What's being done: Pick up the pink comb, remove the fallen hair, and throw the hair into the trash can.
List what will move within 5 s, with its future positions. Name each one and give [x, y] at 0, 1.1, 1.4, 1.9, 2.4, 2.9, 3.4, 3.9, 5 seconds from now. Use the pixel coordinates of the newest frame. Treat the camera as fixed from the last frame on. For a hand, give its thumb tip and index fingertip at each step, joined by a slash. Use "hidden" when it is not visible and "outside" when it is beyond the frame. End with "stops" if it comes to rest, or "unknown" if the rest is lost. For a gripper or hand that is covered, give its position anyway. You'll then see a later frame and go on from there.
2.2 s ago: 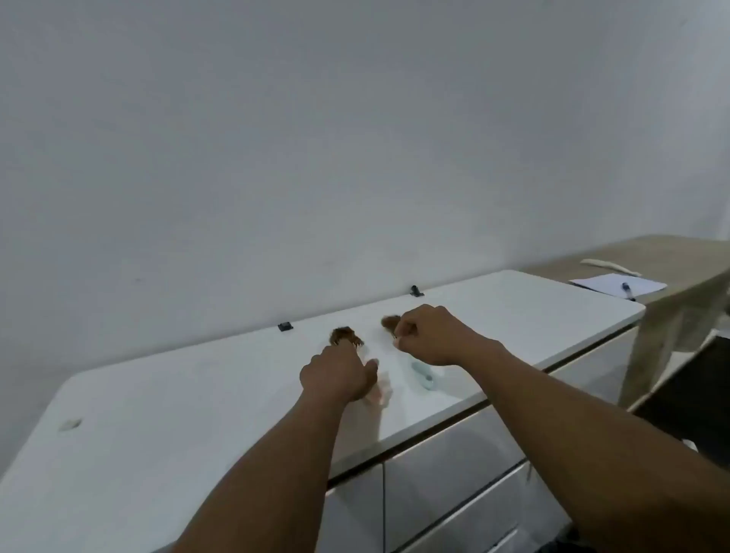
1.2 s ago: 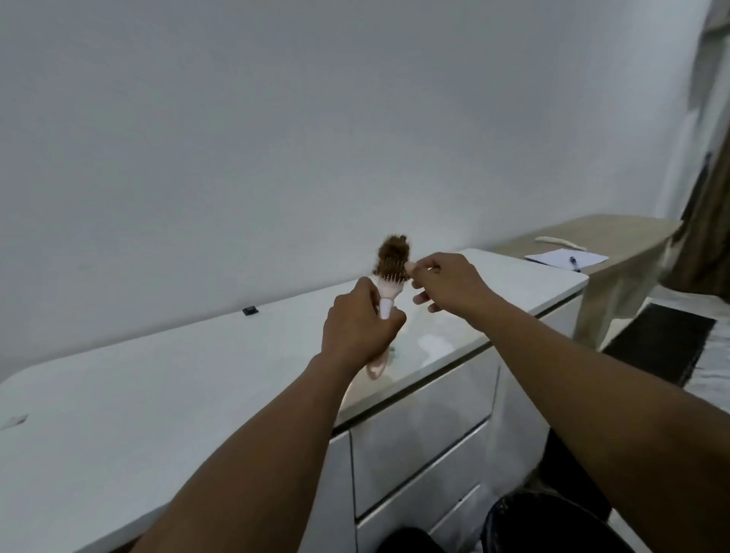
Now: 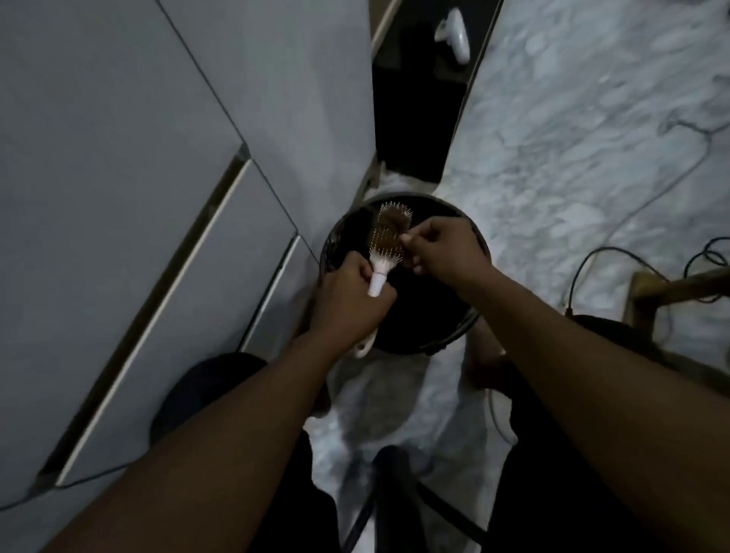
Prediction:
pink hairbrush: [378, 280] [379, 267] [388, 266] [382, 258] [384, 258] [388, 262] [387, 262] [384, 256] [374, 258]
clump of brown hair: [391, 231] [395, 235] [404, 225] [403, 225] [404, 222] [410, 218] [416, 218] [412, 233] hidden
left hand: [389, 286]/[370, 280] [388, 259]/[385, 269] [399, 260]/[389, 270] [392, 252]/[384, 259] [395, 251]/[385, 261] [399, 255]/[389, 265] [397, 257]/[388, 265] [393, 249]/[384, 263] [384, 252]/[373, 261]
right hand: [405, 238]/[408, 245] [404, 238]/[403, 247] [394, 228]/[406, 233] [413, 226]/[415, 231] [413, 224]/[416, 232] [404, 219]/[406, 224] [393, 218]/[410, 206] [413, 220]/[409, 221] [398, 247]/[405, 248]

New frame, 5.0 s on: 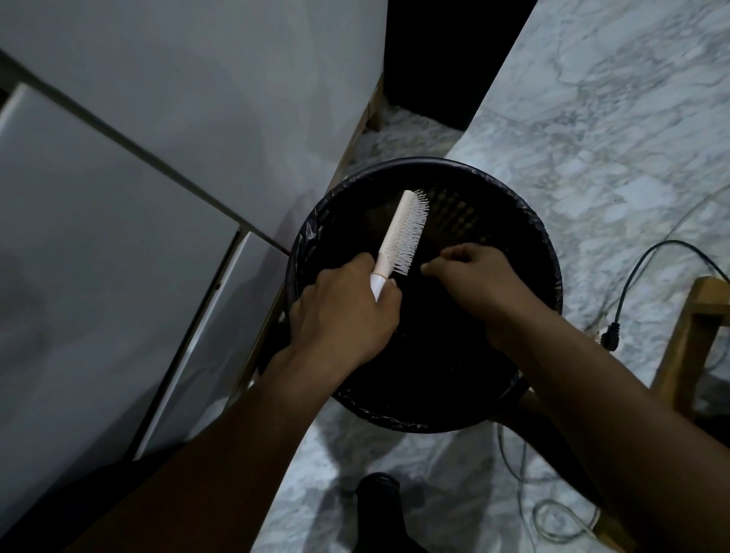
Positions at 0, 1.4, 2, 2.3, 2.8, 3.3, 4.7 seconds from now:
pink hairbrush: [378, 284] [398, 294] [379, 289] [367, 283] [397, 291] [401, 296] [382, 293]
left hand: [396, 275]/[375, 289] [418, 282]/[410, 304] [395, 280]/[382, 295] [384, 273]/[369, 284] [419, 282]/[416, 300] [423, 289]/[411, 318] [404, 284]/[394, 308]
right hand: [417, 262]/[427, 258] [430, 224]/[433, 239] [436, 231]/[437, 260] [423, 278]/[434, 270] [435, 234]/[437, 245] [441, 209]/[451, 215] [491, 213]/[459, 254]

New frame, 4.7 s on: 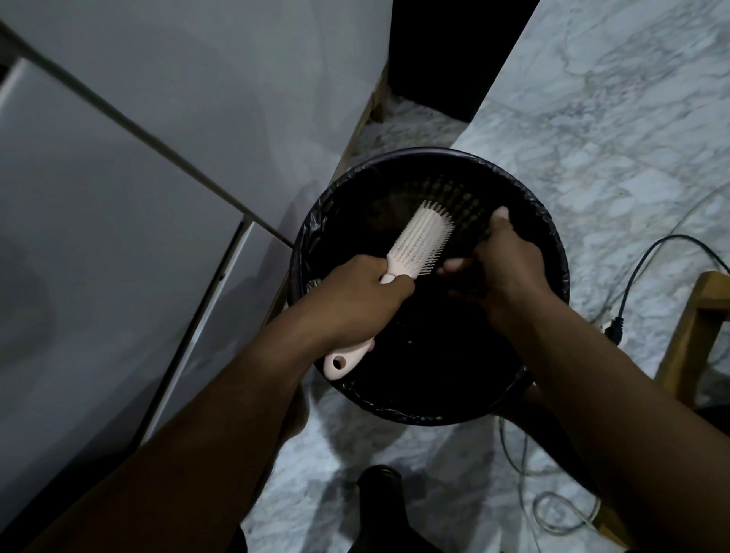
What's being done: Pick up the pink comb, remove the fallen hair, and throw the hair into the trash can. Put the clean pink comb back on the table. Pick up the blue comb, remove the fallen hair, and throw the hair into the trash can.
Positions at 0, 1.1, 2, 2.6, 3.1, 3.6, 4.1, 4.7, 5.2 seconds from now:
pink hairbrush: [388, 284] [394, 275] [364, 303] hidden hidden hidden hidden hidden hidden
left hand: [410, 276]/[400, 299] [415, 265]/[411, 284] [388, 296]/[381, 326] unknown
right hand: [498, 204]/[466, 246] [421, 219]/[414, 255] [437, 303]/[453, 229] unknown

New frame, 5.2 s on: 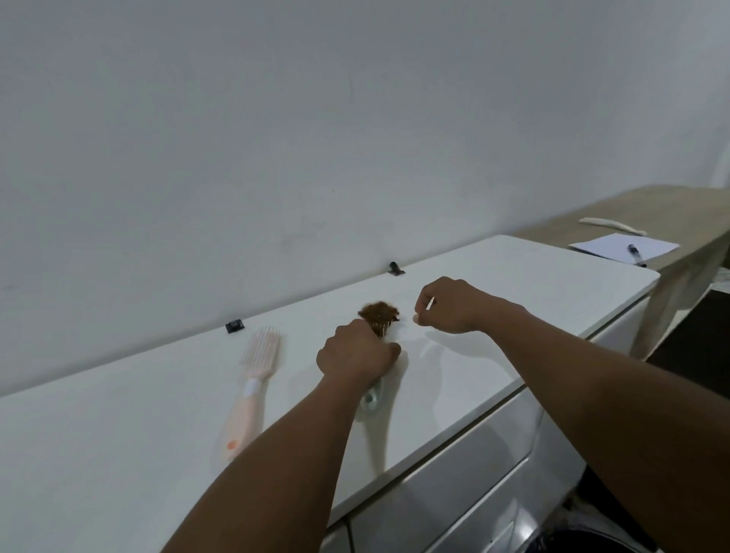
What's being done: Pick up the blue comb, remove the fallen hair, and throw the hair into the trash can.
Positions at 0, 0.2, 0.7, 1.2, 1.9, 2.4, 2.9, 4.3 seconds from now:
light blue hairbrush: [374, 357] [380, 350] [555, 359] [697, 506] outside outside outside outside
clump of brown hair: [379, 314] [384, 301] [574, 278] [726, 435] outside outside outside outside
left hand: [390, 344]/[367, 340] [395, 337]/[372, 339] [586, 350]/[549, 350] outside/[696, 501] outside outside outside outside
right hand: [416, 316]/[420, 316] [427, 316]/[433, 314] [597, 280]/[591, 301] outside outside outside outside outside

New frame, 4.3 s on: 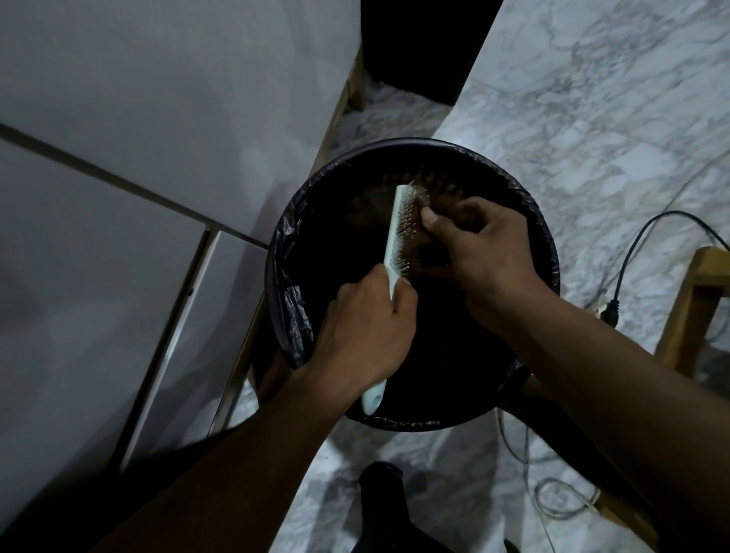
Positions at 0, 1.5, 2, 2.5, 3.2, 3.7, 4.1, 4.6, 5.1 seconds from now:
light blue hairbrush: [390, 294] [373, 274] [371, 282] [368, 285] [362, 277] [392, 280] [367, 280] [356, 279] [394, 291]
clump of brown hair: [433, 226] [437, 214] [430, 219] [458, 212] hidden hidden hidden hidden hidden
left hand: [405, 272]/[397, 304] [386, 248]/[379, 285] [385, 253]/[379, 287] [383, 258]/[374, 287] [377, 254]/[366, 280] [413, 259]/[396, 288] [384, 258]/[374, 281] [369, 257]/[358, 277] [417, 267]/[418, 297]
right hand: [424, 214]/[425, 216] [415, 214]/[419, 212] [402, 247]/[397, 216] [440, 226]/[440, 209] [413, 217]/[418, 223] [440, 184]/[418, 213] [442, 200]/[456, 229] [415, 240]/[427, 251] [439, 190]/[444, 208]

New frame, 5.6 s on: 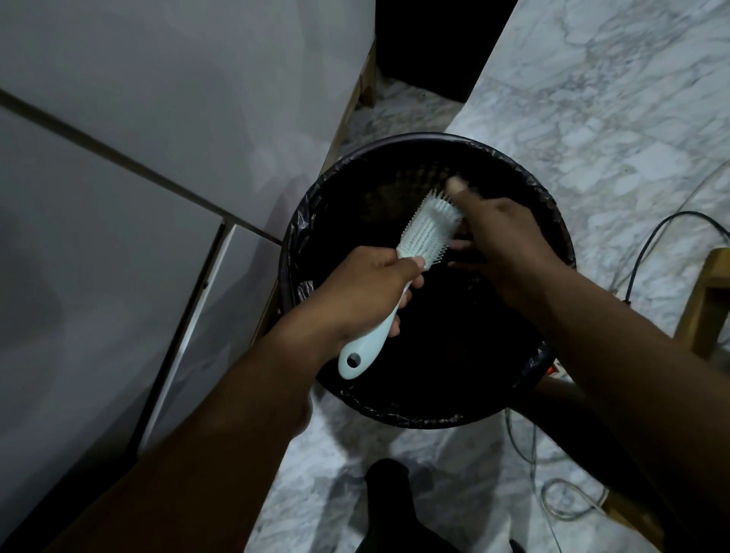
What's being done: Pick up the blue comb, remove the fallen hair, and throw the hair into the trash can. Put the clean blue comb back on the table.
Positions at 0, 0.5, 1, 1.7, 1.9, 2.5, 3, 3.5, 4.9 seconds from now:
light blue hairbrush: [400, 282] [406, 286] [395, 279] [386, 257] [395, 266] [393, 261] [389, 257] [359, 299] hidden
left hand: [421, 258]/[422, 289] [432, 263]/[430, 294] [417, 257]/[415, 284] [405, 238]/[408, 257] [418, 265]/[419, 263] [410, 270]/[388, 271] [406, 264]/[385, 266] [383, 299]/[354, 309] unknown
right hand: [449, 184]/[450, 218] [452, 186]/[462, 207] [441, 185]/[436, 234] [442, 168]/[443, 230] [410, 195]/[420, 245] [415, 185]/[428, 239] [426, 203]/[425, 232] [403, 277]/[415, 260] unknown

